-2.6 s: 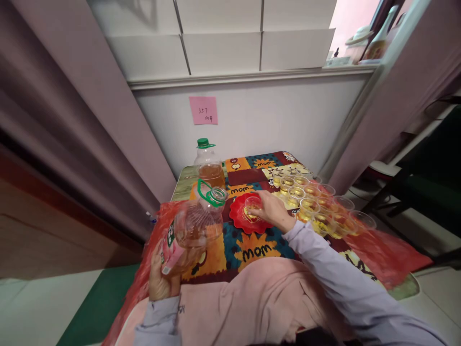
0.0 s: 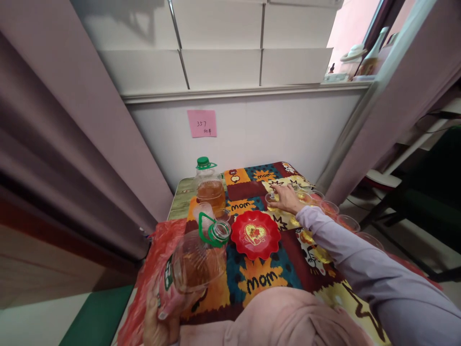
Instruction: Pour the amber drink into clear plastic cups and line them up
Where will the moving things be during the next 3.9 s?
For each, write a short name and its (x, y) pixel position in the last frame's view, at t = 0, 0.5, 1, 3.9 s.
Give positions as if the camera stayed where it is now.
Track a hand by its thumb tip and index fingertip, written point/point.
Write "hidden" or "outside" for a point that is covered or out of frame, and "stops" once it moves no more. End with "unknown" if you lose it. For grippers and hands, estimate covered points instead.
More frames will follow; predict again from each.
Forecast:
left hand: (154, 290)/(157, 274) (155, 291)/(159, 278) (154, 293)/(160, 278) (144, 298)/(167, 272)
right hand: (269, 203)/(270, 188) (271, 201)/(276, 188) (264, 198)/(267, 191) (213, 255)/(215, 229)

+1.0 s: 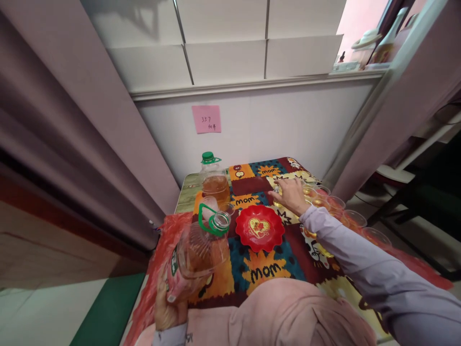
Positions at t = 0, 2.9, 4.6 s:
large plastic bottle with pink label: (196, 255) (201, 250) (204, 250)
left hand: (163, 278)/(168, 265) (154, 282)/(175, 260) (182, 272)/(177, 259)
right hand: (268, 193)/(271, 186) (217, 244)/(220, 221) (241, 219)/(230, 219)

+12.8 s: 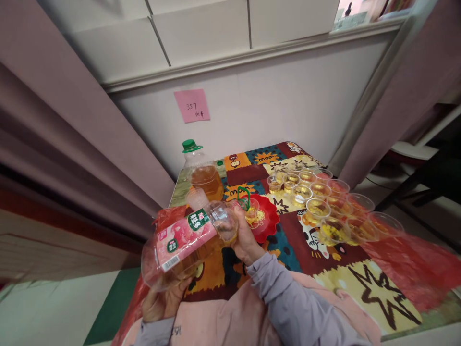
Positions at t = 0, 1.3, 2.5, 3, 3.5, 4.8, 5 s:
clear plastic cup: (251, 210) (251, 210) (251, 210) (250, 214) (258, 200) (278, 204) (275, 207)
left hand: (162, 278)/(165, 253) (167, 276)/(150, 257) (186, 278)/(158, 255) stops
right hand: (235, 204)/(217, 210) (220, 217)/(221, 208) (260, 203)/(264, 198) (248, 214)/(248, 196) (258, 198)/(259, 183) (278, 197)/(282, 180) (274, 192)/(278, 180)

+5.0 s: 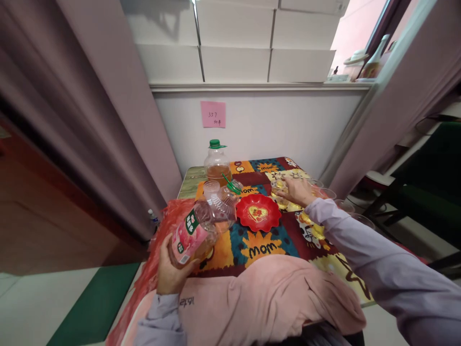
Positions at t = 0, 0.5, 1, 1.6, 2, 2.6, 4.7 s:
clear plastic cup: hidden hidden hidden (215, 184) (255, 206) (256, 209) (259, 204)
left hand: (198, 255)/(173, 234) (196, 257)/(172, 237) (197, 258)/(173, 237) (197, 258)/(172, 237) (198, 257)/(172, 236) (198, 255)/(173, 236) (175, 239)/(175, 226)
right hand: (277, 192)/(280, 182) (225, 195)/(222, 190) (212, 190)/(216, 194) (218, 187)/(219, 187) (254, 200)/(254, 202) (261, 210)/(258, 205) (234, 196)/(228, 198)

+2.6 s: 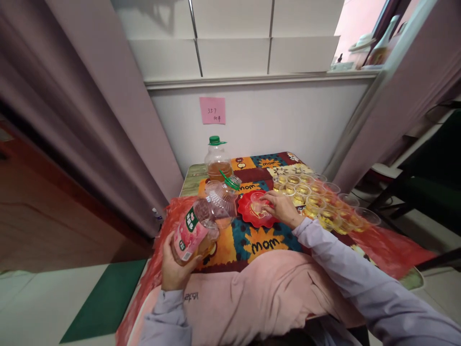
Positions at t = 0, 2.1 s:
left hand: (201, 252)/(175, 233) (178, 236)/(177, 224)
right hand: (263, 206)/(260, 201) (235, 192)/(229, 195)

